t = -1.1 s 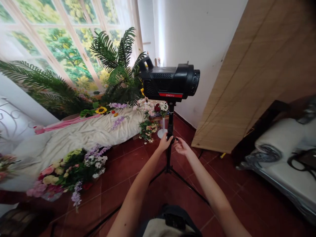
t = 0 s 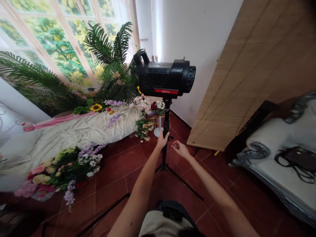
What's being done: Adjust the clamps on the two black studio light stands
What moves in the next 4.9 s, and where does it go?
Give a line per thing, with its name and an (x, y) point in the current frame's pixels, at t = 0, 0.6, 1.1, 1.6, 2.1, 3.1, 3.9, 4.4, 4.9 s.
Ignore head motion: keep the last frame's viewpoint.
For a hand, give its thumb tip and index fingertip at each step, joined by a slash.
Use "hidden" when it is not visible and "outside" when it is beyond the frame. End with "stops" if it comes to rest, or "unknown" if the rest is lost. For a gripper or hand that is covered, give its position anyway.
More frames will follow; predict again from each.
black light stand with red-labelled studio light: (167, 120) (167, 120) (167, 120) (167, 120) (167, 113) (169, 98) stops
right hand: (171, 146)/(173, 146) (171, 138)/(172, 137) (171, 146)/(170, 141) (162, 133)/(165, 127) (159, 119)/(161, 123) (164, 113)/(168, 107) (173, 136)/(173, 134) unknown

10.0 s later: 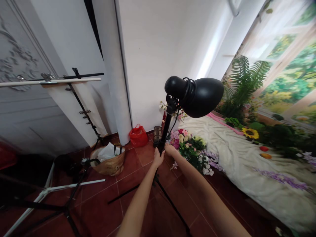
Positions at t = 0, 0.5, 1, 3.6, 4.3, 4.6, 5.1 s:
black light stand with dome lamp: (165, 132) (165, 131) (165, 131) (169, 114) (168, 116) (166, 121) (166, 124)
left hand: (165, 150)/(159, 144) (165, 150)/(160, 144) (166, 150)/(161, 145) (166, 148)/(164, 147) stops
right hand: (165, 148)/(163, 146) (165, 150)/(164, 145) (167, 152)/(166, 147) (162, 122)/(168, 112) (163, 123)/(169, 115) (163, 128)/(168, 119) (166, 139)/(167, 128)

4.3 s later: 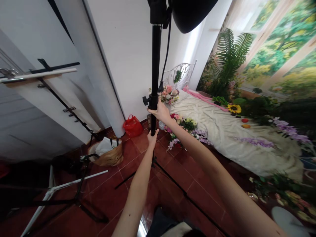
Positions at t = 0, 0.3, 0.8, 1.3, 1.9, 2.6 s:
black light stand with dome lamp: (154, 102) (153, 107) (154, 110) stops
right hand: (148, 110)/(154, 101) (149, 114)/(154, 105) (154, 124)/(154, 114) (160, 135)/(156, 132) (157, 130)/(156, 129) unknown

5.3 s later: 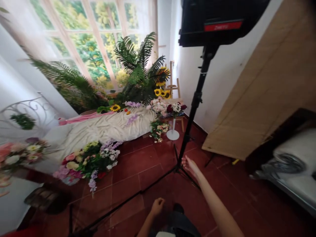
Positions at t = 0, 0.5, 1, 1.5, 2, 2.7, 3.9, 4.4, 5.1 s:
black light stand with red-labelled studio light: (197, 100) (197, 100) (195, 100) (194, 99) (193, 99) (194, 99) (195, 108) (193, 116) (193, 117)
right hand: (185, 156)/(182, 160) (198, 136)/(198, 138) (198, 136)/(199, 136) (197, 136)/(197, 136) (202, 137)/(200, 138) (198, 136)/(198, 138) (191, 113)/(194, 108) (189, 125)/(191, 120) (203, 134)/(203, 128)

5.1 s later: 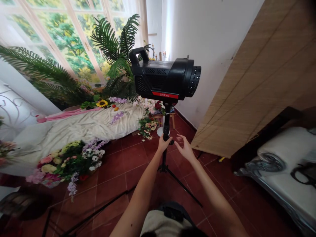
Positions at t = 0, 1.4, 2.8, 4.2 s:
black light stand with red-labelled studio light: (167, 122) (167, 122) (167, 122) (150, 158)
left hand: (172, 138)/(169, 136) (173, 138)/(169, 136) (173, 138)/(170, 136) outside
right hand: (176, 143)/(179, 135) (170, 147)/(168, 154) (174, 139)/(173, 145) (113, 206)/(114, 203)

